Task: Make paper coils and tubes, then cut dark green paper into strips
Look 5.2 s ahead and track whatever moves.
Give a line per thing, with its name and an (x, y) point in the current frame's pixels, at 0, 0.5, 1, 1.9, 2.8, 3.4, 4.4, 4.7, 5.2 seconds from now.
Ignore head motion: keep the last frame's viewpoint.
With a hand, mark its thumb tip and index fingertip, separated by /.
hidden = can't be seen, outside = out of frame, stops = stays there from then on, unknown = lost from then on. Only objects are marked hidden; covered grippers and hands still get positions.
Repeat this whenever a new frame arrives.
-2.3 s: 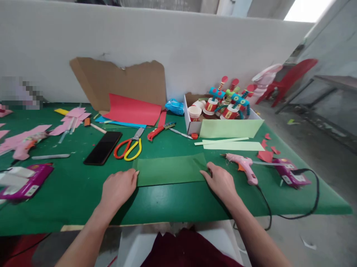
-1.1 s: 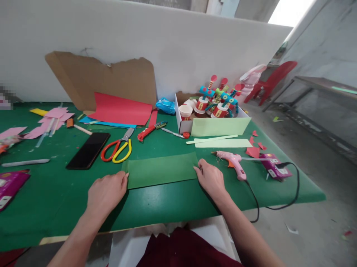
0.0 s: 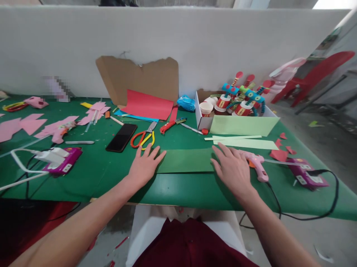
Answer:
left hand: (152, 160)/(165, 152) (156, 161)/(166, 152) (156, 161)/(166, 152) (147, 166)/(160, 154) (152, 182)/(150, 166) (162, 187)/(164, 173) (174, 184)/(179, 172) (179, 185)/(181, 173) (154, 186)/(159, 175)
right hand: (212, 159)/(210, 148) (167, 197)/(160, 173) unknown

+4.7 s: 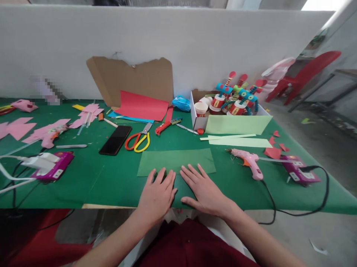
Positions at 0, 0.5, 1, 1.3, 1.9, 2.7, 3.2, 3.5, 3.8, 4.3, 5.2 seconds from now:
red utility knife: (163, 127) (163, 127) (163, 127) (163, 127) (163, 127) (163, 127) (163, 127) (166, 124) (142, 129) (129, 154) (129, 166)
left hand: (175, 187)/(177, 175) (150, 188)/(155, 177) (151, 190)/(154, 177) (146, 189)/(149, 177) (181, 152)/(184, 144) (138, 157)/(150, 145) (157, 132)/(160, 129) (161, 127)/(162, 124) (138, 135)/(141, 130) (123, 158)/(128, 152) (125, 167)/(132, 161)
right hand: (179, 201)/(178, 172) (157, 213)/(160, 177) (197, 199)/(193, 173) (210, 193)/(205, 171) (186, 147)/(186, 135) (178, 149)/(173, 136) (168, 157)/(166, 146) (170, 159)/(170, 149) (169, 158)/(169, 148) (160, 167)/(168, 148) (165, 162)/(161, 151)

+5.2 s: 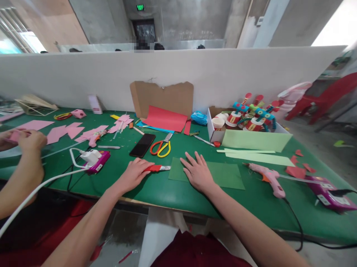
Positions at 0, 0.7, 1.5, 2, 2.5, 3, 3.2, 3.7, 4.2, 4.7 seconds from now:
dark green paper sheet: (206, 173) (206, 173) (206, 173) (206, 173) (205, 173) (200, 174) (199, 172) (199, 172) hidden hidden
red utility knife: (153, 168) (152, 178) (154, 180) (157, 181) (161, 183) (155, 178) (154, 177) (163, 177) (164, 179) (169, 180)
left hand: (150, 169)/(154, 165) (145, 178)/(156, 174) (146, 180)/(156, 175) (149, 182)/(159, 177) (152, 186)/(163, 179) (145, 181)/(156, 173) (146, 179)/(155, 172) (155, 179)/(163, 173) (156, 180)/(165, 175) (160, 181)/(169, 176)
right hand: (183, 169)/(180, 159) (181, 171)/(177, 164) (182, 171)/(176, 163) (181, 171)/(176, 163) (181, 170)/(176, 163) (180, 165)/(177, 157) (193, 170)/(187, 163) (195, 176)/(188, 169) unknown

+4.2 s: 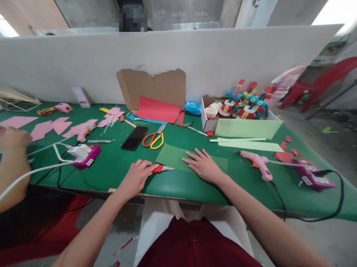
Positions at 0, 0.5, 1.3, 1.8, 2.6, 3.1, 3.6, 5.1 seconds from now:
dark green paper sheet: hidden hidden (192, 161) (190, 162) (187, 161) (185, 160) stops
red utility knife: (158, 169) (163, 170) (168, 173) (176, 174) (184, 176) (174, 172) (179, 175) (199, 183)
left hand: (150, 171)/(160, 165) (154, 172)/(164, 166) (159, 175)/(168, 169) (165, 175)/(173, 169) (172, 177)/(181, 172) (163, 174)/(172, 168) (168, 176)/(176, 170) (184, 184)/(193, 179)

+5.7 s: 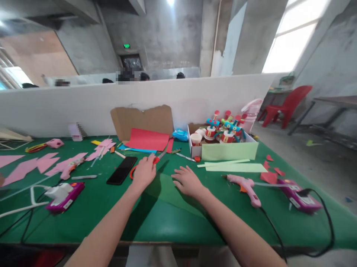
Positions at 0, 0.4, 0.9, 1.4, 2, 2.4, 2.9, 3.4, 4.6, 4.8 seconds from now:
dark green paper sheet: (174, 192) (176, 194) (171, 188) (168, 188) (172, 182) (175, 178) (179, 173) stops
dark green paper strip: hidden hidden hidden hidden (172, 176) (175, 172) (177, 197) (175, 200) (179, 199) (179, 198)
red utility knife: (156, 159) (163, 150) (160, 155) stops
left hand: (153, 164)/(155, 158) (162, 153)/(162, 153) (162, 184)/(164, 175) (158, 178)/(161, 178) (161, 167)/(165, 162) (162, 167)/(167, 160) (159, 208)/(168, 202) (147, 210)/(158, 209) (148, 198)/(145, 207) (148, 198)/(145, 207)
right hand: (175, 183)/(171, 178) (175, 176)/(171, 178) (171, 202)/(170, 174) (173, 201)/(170, 170) (184, 164)/(180, 164) (190, 165)/(182, 163) (189, 204)/(182, 199) (198, 205)/(191, 207) (206, 190)/(209, 193) (206, 190)/(208, 193)

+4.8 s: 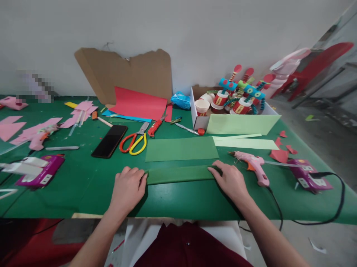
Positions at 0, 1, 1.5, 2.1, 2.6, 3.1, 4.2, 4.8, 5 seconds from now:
left hand: (145, 174)/(142, 181) (145, 173)/(142, 181) (145, 174)/(142, 180) (144, 174)/(142, 180) (144, 175)/(142, 180) (144, 176)/(143, 181) (147, 179)/(171, 173) stops
right hand: (210, 167)/(212, 170) (210, 166)/(212, 168) (212, 168)/(215, 172) (212, 168)/(215, 171) (212, 167)/(215, 170) (212, 168)/(215, 171) (213, 168)/(213, 157) stops

